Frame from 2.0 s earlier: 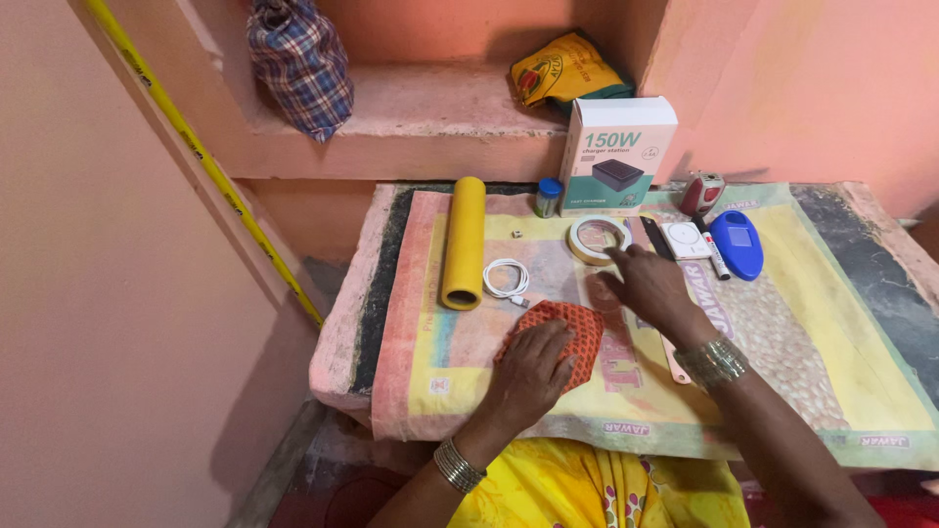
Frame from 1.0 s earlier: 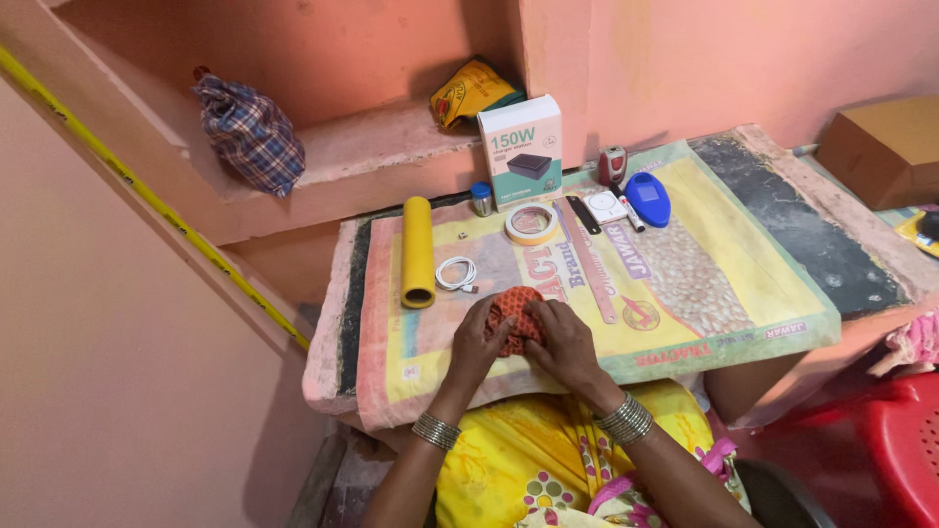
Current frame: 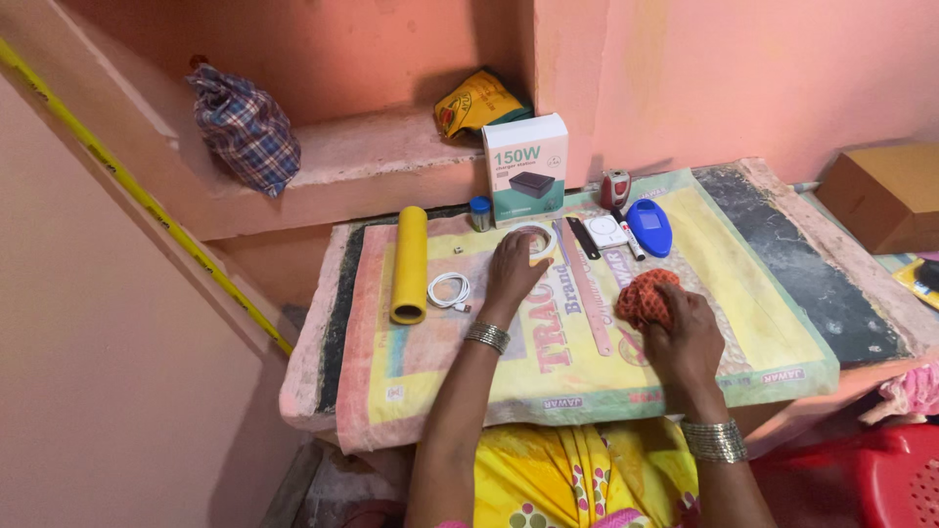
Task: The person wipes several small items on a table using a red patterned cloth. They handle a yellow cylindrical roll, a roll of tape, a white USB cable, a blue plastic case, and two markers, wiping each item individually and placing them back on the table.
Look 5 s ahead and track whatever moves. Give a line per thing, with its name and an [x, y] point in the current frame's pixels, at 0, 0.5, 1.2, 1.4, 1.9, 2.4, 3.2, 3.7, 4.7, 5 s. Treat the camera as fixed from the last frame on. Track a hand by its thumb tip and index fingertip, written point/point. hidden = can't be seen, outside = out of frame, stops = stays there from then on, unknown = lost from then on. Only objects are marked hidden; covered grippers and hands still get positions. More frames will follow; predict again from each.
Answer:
red patterned cloth: [647, 298] [659, 293] [673, 304] [668, 304] [659, 294] [642, 297] stops
roll of masking tape: [531, 241] [556, 257] [633, 289] [634, 291] [521, 234] [522, 239] [530, 238] stops
left hand: [550, 264]/[534, 242] [539, 232]/[540, 248] [608, 300]/[612, 294] [631, 312]/[636, 307] [544, 254]/[535, 244] [547, 254]/[539, 237] [486, 252]/[488, 254] [511, 250]/[511, 247] [529, 247]/[533, 252] [518, 243]/[527, 246]
right hand: [651, 327]/[659, 287] [660, 323]/[678, 282] [676, 315]/[694, 282] [656, 325]/[688, 287] [662, 321]/[677, 276] [650, 325]/[660, 279] stops

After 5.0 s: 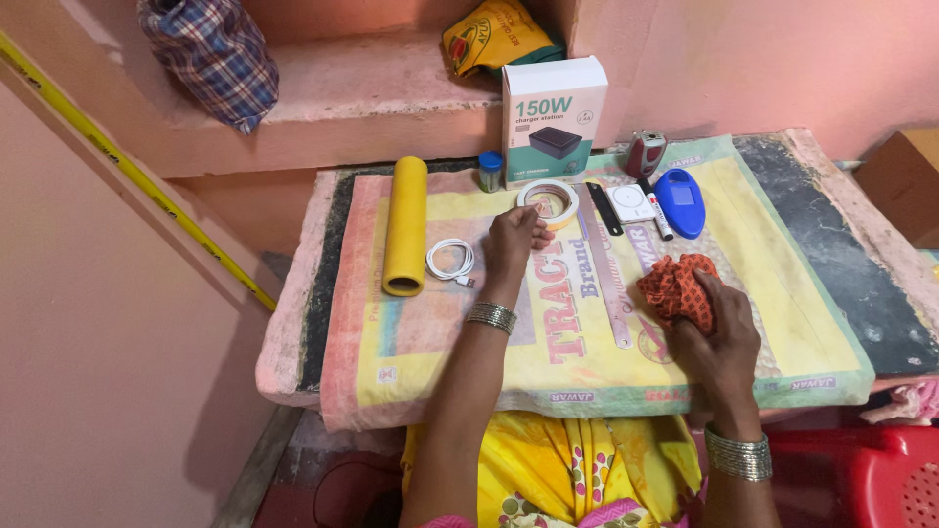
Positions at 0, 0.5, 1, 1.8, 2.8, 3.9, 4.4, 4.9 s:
yellow cylindrical roll: [406, 226] [406, 226] [406, 226] [406, 226] [410, 222] [492, 245] [508, 229] [468, 274]
coiled white USB cable: [450, 260] [450, 260] [442, 262] [497, 204] [485, 223] stops
left hand: [535, 210]/[543, 214] [526, 201]/[518, 184] [494, 248]/[486, 234] [497, 217]/[505, 210] [428, 231]/[388, 217] [517, 167]/[513, 162] [562, 143]/[546, 142] [523, 198]/[496, 209]

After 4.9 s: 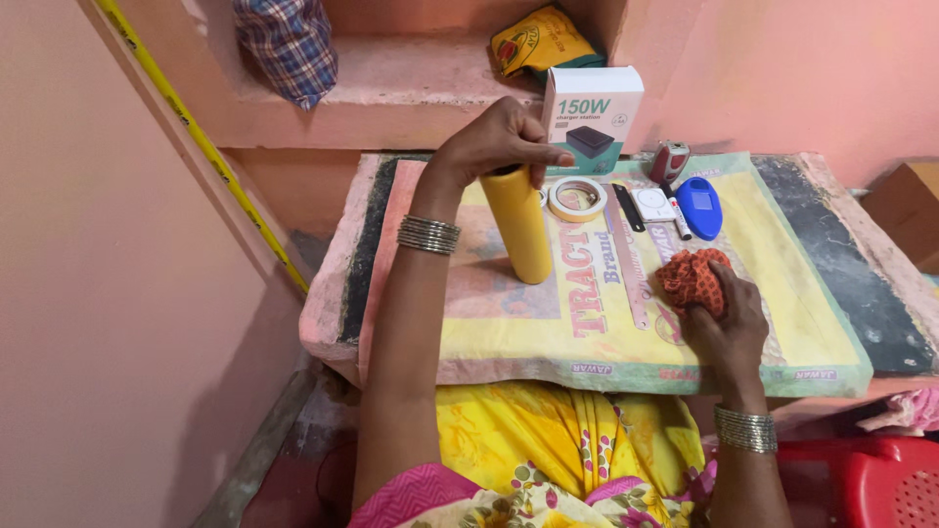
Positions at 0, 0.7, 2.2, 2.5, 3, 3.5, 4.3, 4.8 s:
red patterned cloth: [693, 280] [696, 282] [609, 180] [552, 203] [558, 266] [557, 271] [564, 306] [564, 306]
yellow cylindrical roll: [518, 220] [550, 244] [546, 208] [544, 201] [559, 193] [572, 170] [581, 217] [629, 216]
left hand: [567, 164]/[540, 174] [599, 124]/[587, 117] [551, 273]/[549, 230] [547, 270]/[551, 228] [553, 292]/[557, 218] [591, 195]/[538, 128] [571, 269]/[557, 220] [570, 268]/[573, 237]
right hand: [694, 309]/[716, 264] [697, 310]/[719, 266] [598, 217]/[643, 153] [542, 232]/[583, 175] [554, 294]/[573, 240] [548, 302]/[567, 249] [577, 273]/[602, 230] [636, 186]/[679, 148]

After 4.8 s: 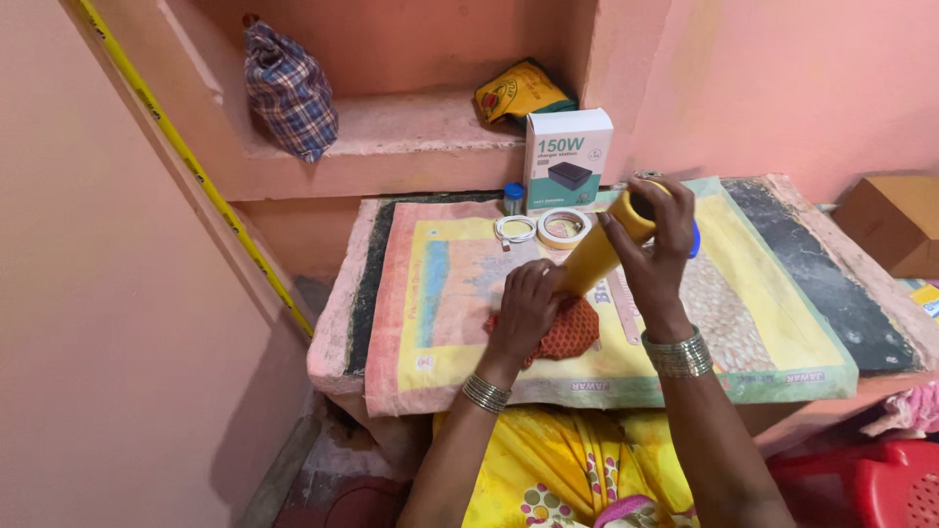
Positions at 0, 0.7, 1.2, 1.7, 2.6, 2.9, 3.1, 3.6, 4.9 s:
red patterned cloth: [558, 329] [553, 314] [561, 288] [567, 249] [536, 276] [550, 263] [525, 307] [517, 306] [466, 260]
yellow cylindrical roll: [603, 245] [572, 246] [591, 230] [588, 220] [560, 248] [576, 233] [574, 250] [560, 240] [515, 226]
left hand: [559, 297]/[560, 269] [572, 345]/[560, 295] [551, 269]/[541, 254] [551, 227]/[545, 210] [531, 244]/[533, 228] [546, 230]/[549, 217] [530, 278]/[539, 280] [523, 272]/[540, 282] [428, 243]/[427, 235]
right hand: [608, 219]/[639, 185] [556, 178]/[562, 180] [583, 180]/[588, 177] [572, 173]/[579, 166] [564, 200]/[564, 185] [571, 182]/[581, 180] [585, 177]/[596, 173] [537, 216]/[587, 168] [524, 267]/[517, 241]

